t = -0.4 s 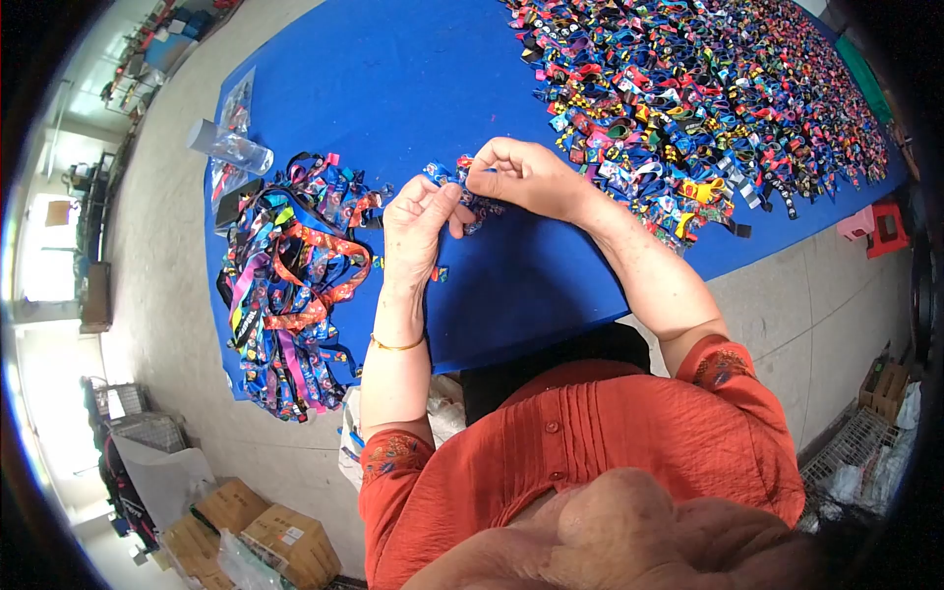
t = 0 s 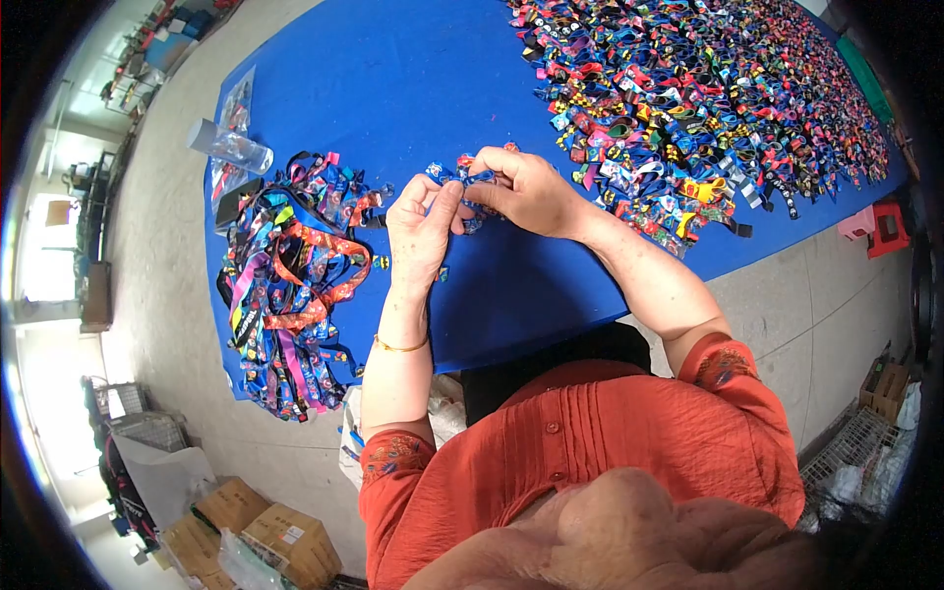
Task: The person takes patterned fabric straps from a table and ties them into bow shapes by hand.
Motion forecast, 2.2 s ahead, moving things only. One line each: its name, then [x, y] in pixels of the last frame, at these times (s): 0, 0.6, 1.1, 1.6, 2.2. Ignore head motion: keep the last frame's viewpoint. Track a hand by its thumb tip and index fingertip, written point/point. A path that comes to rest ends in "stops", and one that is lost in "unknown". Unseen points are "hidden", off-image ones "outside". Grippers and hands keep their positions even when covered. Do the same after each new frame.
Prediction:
blue patterned fabric strap: [466, 186] [460, 183] [472, 188] [465, 183] [490, 268]
left hand: [458, 183]/[456, 199] [476, 195]/[478, 200] [473, 190]/[474, 196] [466, 196]/[471, 199] [485, 261]/[489, 266]
right hand: [469, 190]/[470, 183] [466, 186]/[466, 184] [471, 168]/[469, 176] [478, 194]/[480, 189] [511, 270]/[515, 256]

